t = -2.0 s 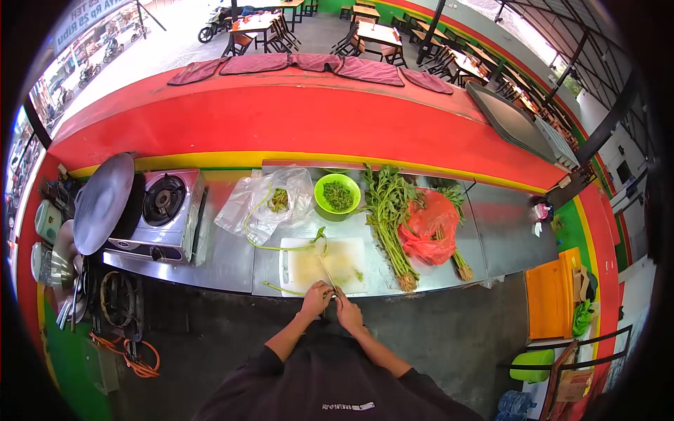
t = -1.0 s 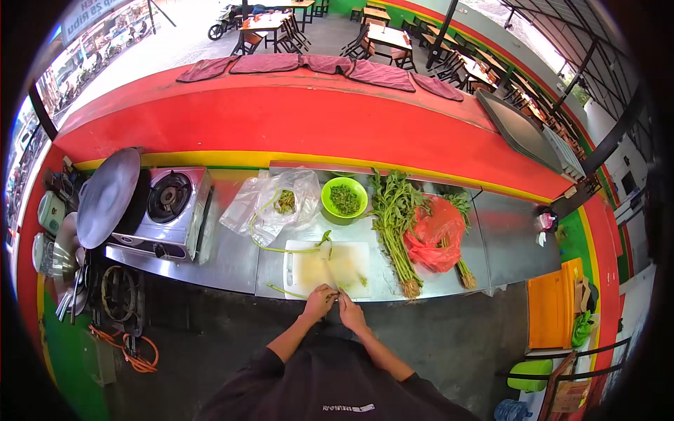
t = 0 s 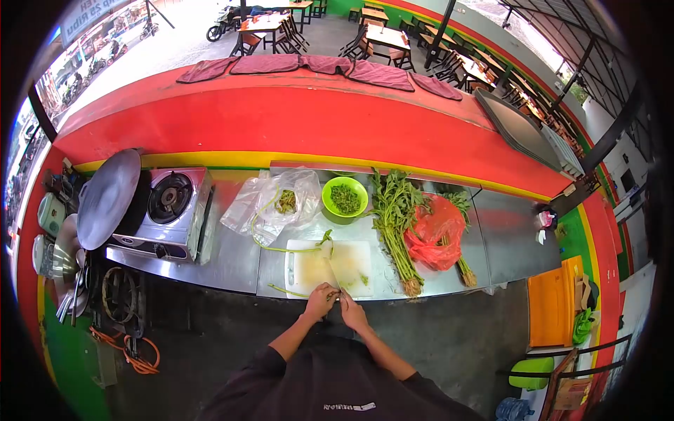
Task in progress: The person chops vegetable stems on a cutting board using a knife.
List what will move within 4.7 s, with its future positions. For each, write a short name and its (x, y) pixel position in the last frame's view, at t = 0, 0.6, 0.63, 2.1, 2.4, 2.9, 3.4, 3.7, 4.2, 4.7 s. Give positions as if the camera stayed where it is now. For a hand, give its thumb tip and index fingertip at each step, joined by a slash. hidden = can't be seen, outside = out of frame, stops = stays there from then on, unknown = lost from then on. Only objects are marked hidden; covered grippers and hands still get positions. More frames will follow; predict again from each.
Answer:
kitchen knife: (334, 277) (335, 278) (334, 278) (335, 280) (335, 281) (337, 284) (353, 280) (348, 282) (344, 282) (341, 284)
right hand: (341, 300)/(342, 288) (340, 301)/(341, 289) (340, 300)/(341, 288) (341, 298)/(341, 287) (341, 302)/(341, 291) (346, 301)/(346, 291) (358, 299)/(359, 289) (355, 305)/(354, 296) stops

